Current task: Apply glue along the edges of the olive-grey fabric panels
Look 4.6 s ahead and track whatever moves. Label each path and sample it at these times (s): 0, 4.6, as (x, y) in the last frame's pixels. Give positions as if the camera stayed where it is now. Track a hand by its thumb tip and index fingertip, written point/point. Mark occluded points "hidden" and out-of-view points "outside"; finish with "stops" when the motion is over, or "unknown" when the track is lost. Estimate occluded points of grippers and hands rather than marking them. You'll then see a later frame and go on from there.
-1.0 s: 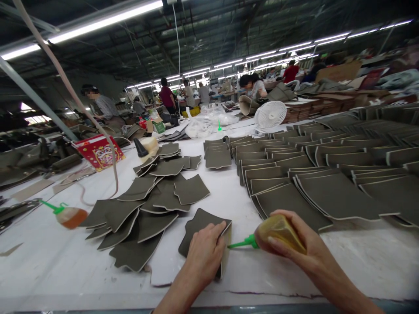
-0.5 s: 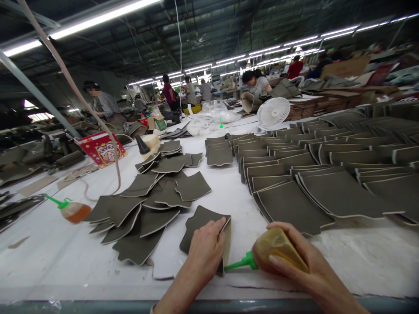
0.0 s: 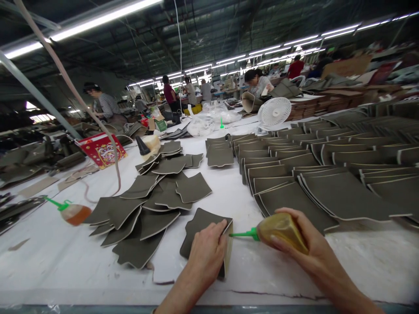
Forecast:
amber glue squeeze bottle with green nozzle: (280, 231) (353, 240)
olive-grey fabric panel: (206, 236) (223, 172)
olive-grey fabric panel: (194, 188) (218, 229)
left hand: (222, 234)/(229, 222) (227, 254)/(227, 237)
right hand: (272, 234)/(277, 214) (361, 228)/(337, 220)

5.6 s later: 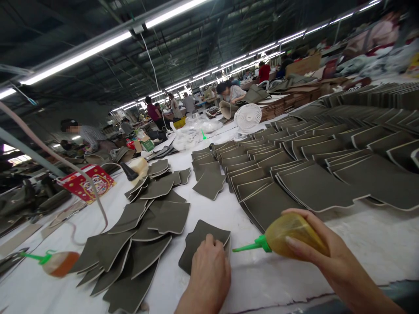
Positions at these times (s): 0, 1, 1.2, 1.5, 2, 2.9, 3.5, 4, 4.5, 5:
amber glue squeeze bottle with green nozzle: (293, 235) (266, 229) (266, 228) (268, 241) (269, 245) (270, 242) (268, 227) (271, 233) (270, 224) (272, 261)
left hand: (219, 257)/(222, 257) (220, 247)/(227, 235) (220, 247)/(227, 236) (220, 246)/(227, 234) (219, 247)/(223, 231) stops
right hand: (286, 235)/(286, 215) (257, 234)/(260, 213) (257, 231)/(261, 212) (259, 240)/(261, 219) (262, 252)/(263, 228) (263, 247)/(265, 225) (259, 233)/(264, 212) (262, 235)/(265, 214) (261, 229)/(264, 208) (264, 257)/(265, 235)

